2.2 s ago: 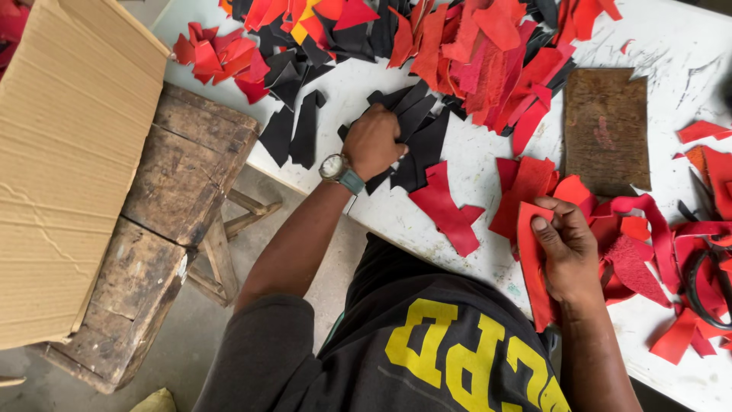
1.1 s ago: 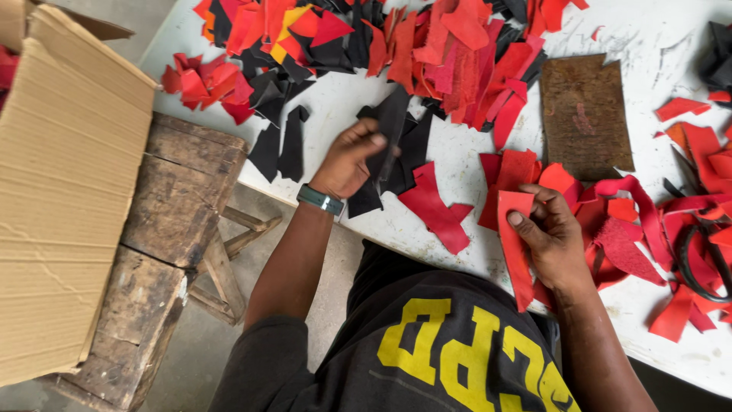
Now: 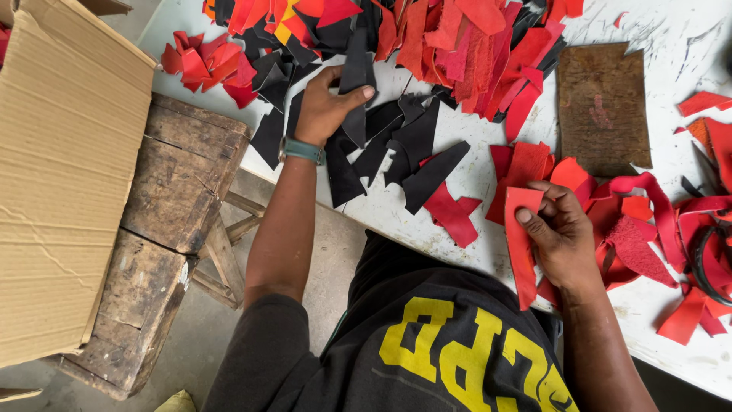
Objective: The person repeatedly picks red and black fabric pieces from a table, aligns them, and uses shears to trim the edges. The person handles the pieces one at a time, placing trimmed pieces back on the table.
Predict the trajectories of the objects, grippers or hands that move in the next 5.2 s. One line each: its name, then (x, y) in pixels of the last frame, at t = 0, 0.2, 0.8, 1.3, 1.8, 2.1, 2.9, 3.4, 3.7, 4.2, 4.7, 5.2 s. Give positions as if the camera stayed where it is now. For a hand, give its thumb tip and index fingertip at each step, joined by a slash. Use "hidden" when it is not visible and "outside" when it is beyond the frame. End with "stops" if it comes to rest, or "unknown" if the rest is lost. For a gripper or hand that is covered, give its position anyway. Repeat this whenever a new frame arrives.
red fabric strip with a square end: (520, 244) (512, 237) (513, 235) (513, 234) (514, 235) (514, 227) (539, 202) (534, 211) (532, 214) (525, 217) (523, 219) (520, 221)
pointed black fabric piece: hidden hidden hidden hidden hidden hidden hidden hidden hidden (393, 131) (378, 126) (363, 120)
long black fabric strip: (356, 87) (371, 91) (378, 125) (384, 121) (388, 98) (385, 78) (306, 91) (411, 174) stops
left hand: (370, 90)/(347, 69) (373, 101)/(347, 73) (377, 168)/(359, 148) (371, 155)/(353, 149) (382, 131)/(367, 95) (372, 134)/(365, 102) (309, 122)/(300, 100) (366, 156)/(361, 145) (367, 133)/(360, 110) (334, 100)/(339, 107) (399, 136)/(378, 117) (345, 130)/(354, 108)
right hand: (523, 213)/(531, 189) (526, 210)/(531, 186) (526, 207)/(533, 182) (526, 204)/(532, 181) (526, 206)/(531, 181) (518, 214)/(530, 185) (532, 208)/(551, 177) (529, 212)/(541, 184) (527, 215)/(537, 188) (523, 216)/(533, 192) stops

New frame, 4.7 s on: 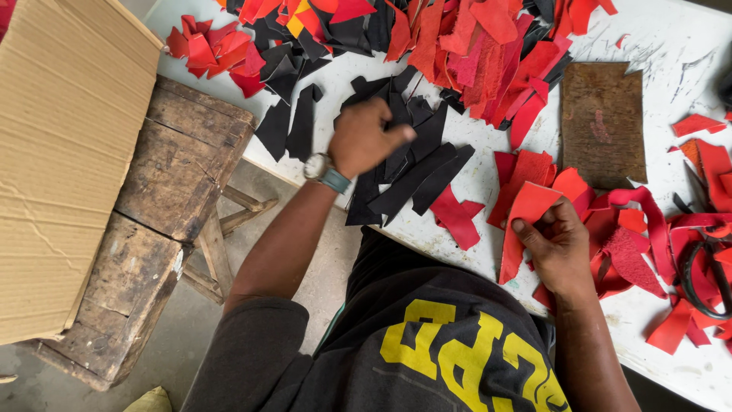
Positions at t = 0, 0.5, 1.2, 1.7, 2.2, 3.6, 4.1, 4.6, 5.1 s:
red fabric strip with a square end: (520, 227) (518, 228) (494, 219) (578, 254) (549, 248) (563, 240) (728, 272) (720, 277) (672, 267)
pointed black fabric piece: (384, 127) (369, 120) (464, 141) (535, 215) (520, 190) (512, 217) (400, 143) (445, 166) (581, 123)
curved black fabric piece: hidden (369, 89) (450, 124) (378, 114) (358, 144) stops
left hand: (404, 138)/(385, 118) (352, 128)/(362, 107) (458, 159)/(464, 135) (370, 131)/(368, 111) (501, 196)/(509, 169) (503, 233)/(536, 172) (408, 146)/(415, 117) (450, 168)/(460, 125) (606, 123)/(623, 116)
right hand: (516, 223)/(527, 202) (515, 225)/(527, 201) (487, 210)/(495, 185) (572, 245)/(574, 223) (534, 237)/(543, 229) (592, 227)/(579, 203) (722, 275)/(727, 267) (728, 281)/outside (690, 265)/(701, 254)

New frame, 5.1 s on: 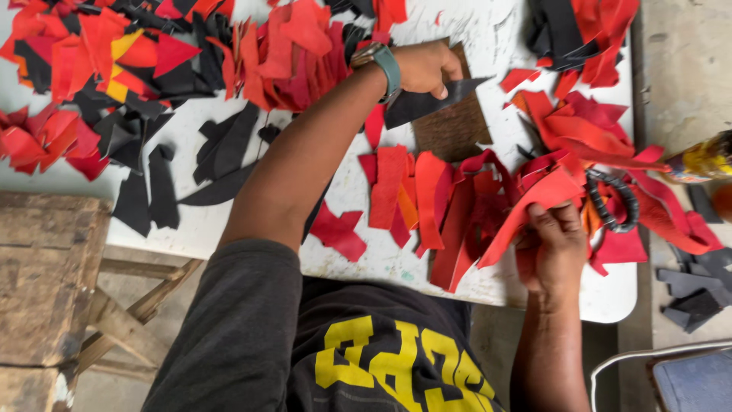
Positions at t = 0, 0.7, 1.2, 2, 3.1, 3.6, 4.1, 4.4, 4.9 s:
red fabric strip with a square end: (526, 212) (514, 219) (510, 220) (506, 224) (476, 218) (470, 187) (465, 200) (464, 194) (465, 188)
pointed black fabric piece: (429, 101) (441, 101) (440, 102) (459, 97) (451, 179) (450, 152) (432, 177) (438, 171) (440, 173)
left hand: (443, 96)/(456, 86) (458, 94)/(463, 81) (469, 98)/(470, 85) (475, 98)/(475, 88) (465, 167)/(462, 155) (464, 142)/(454, 110) (438, 178)/(445, 163) (441, 176)/(444, 154) (447, 172)/(447, 142)
right hand: (538, 205)/(542, 193) (521, 214)/(523, 201) (519, 216)/(524, 204) (520, 216)/(519, 206) (490, 171)/(494, 171) (484, 162)/(483, 158) (464, 189)/(469, 162) (459, 187)/(465, 164) (459, 181)/(466, 165)

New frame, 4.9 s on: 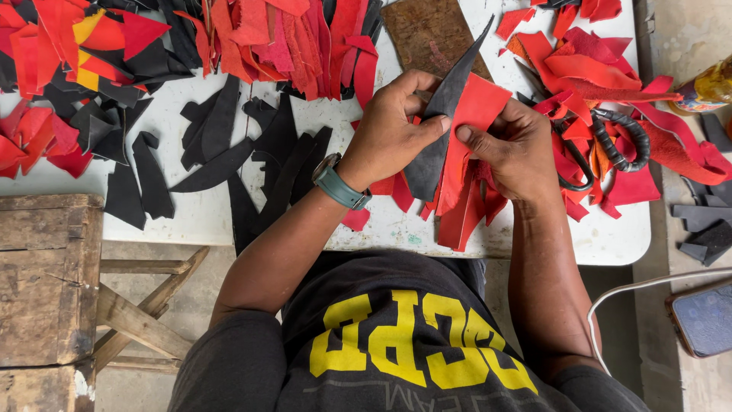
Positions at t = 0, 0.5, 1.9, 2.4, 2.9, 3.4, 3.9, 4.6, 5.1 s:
red fabric strip with a square end: (467, 137) (521, 138) (529, 155) (529, 155) (528, 150) (528, 151) stops
pointed black fabric piece: (439, 124) (411, 112) (425, 60) (407, 59) (407, 56) (415, 54) (415, 56) (427, 45) (416, 55)
left hand: (447, 121)/(444, 89) (426, 93)/(421, 89) (450, 46)/(446, 38) (398, 64)/(405, 40) (435, 54)/(427, 33) (439, 45)/(443, 29) (435, 46)/(441, 32) (452, 34)/(455, 18) (439, 42)/(439, 28)
right hand: (460, 131)/(466, 112) (540, 82)/(548, 101) (548, 131)/(551, 120) (549, 129)/(553, 118) (550, 125)/(553, 115) (548, 127)/(550, 114) (543, 127)/(547, 117) stops

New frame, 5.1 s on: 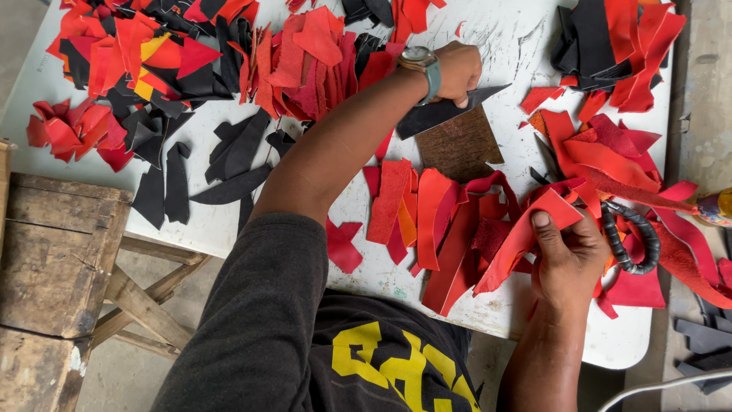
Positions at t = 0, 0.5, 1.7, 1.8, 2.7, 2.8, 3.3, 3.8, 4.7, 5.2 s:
red fabric strip with a square end: (522, 237) (521, 235) (515, 234) (515, 237) (510, 201) (498, 202) (476, 213) (478, 189) (464, 216) (461, 201)
pointed black fabric piece: (440, 112) (438, 116) (434, 119) (434, 118) (472, 176) (467, 183) (453, 188) (445, 194) (433, 201) (430, 200)
left hand: (464, 104)/(466, 90) (456, 113)/(464, 95) (470, 107)/(466, 92) (472, 107)/(467, 94) (499, 140)/(501, 124) (491, 154)/(490, 135) (484, 156)/(471, 135) (442, 210)/(462, 194) (446, 189)/(433, 198) (452, 174)/(444, 177)
right hand: (541, 217)/(547, 207) (542, 217)/(547, 208) (534, 215)/(541, 207) (532, 217)/(537, 208) (536, 169)/(538, 160) (520, 168)/(522, 159) (493, 169)/(496, 159) (489, 159)/(492, 152) (469, 187)/(473, 179) (465, 195)/(468, 184)

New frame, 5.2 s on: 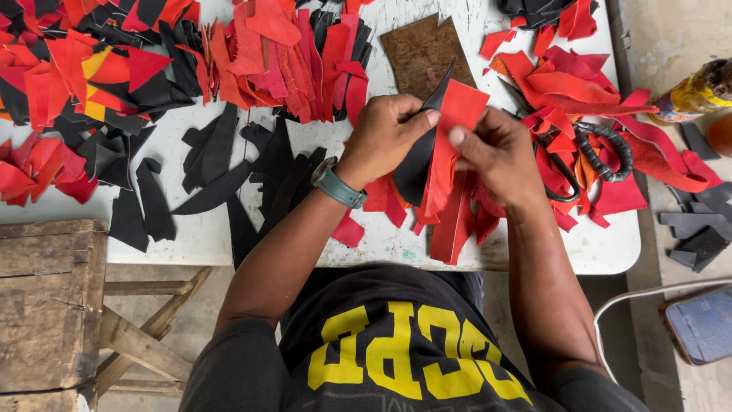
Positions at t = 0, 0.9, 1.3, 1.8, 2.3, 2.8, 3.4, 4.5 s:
red fabric strip with a square end: (451, 143) (450, 150) (450, 152) (452, 158) (446, 162) (451, 157) (434, 167) (442, 128)
pointed black fabric piece: (421, 149) (416, 162) (419, 151) (420, 159) (414, 167) (419, 158) (404, 167) (409, 144)
left hand: (438, 117)/(430, 125) (425, 145)/(420, 117) (429, 145)/(426, 110) (430, 152)/(425, 111) (426, 146)/(423, 108) (421, 165)/(417, 116) (416, 158)/(412, 116) (419, 179)/(417, 150)
right hand: (454, 135)/(454, 126) (444, 158)/(448, 139) (444, 156)/(444, 134) (451, 153)/(445, 139) (439, 156)/(435, 141) (442, 168)/(443, 151) (427, 170)/(424, 146) (436, 183)/(443, 153)

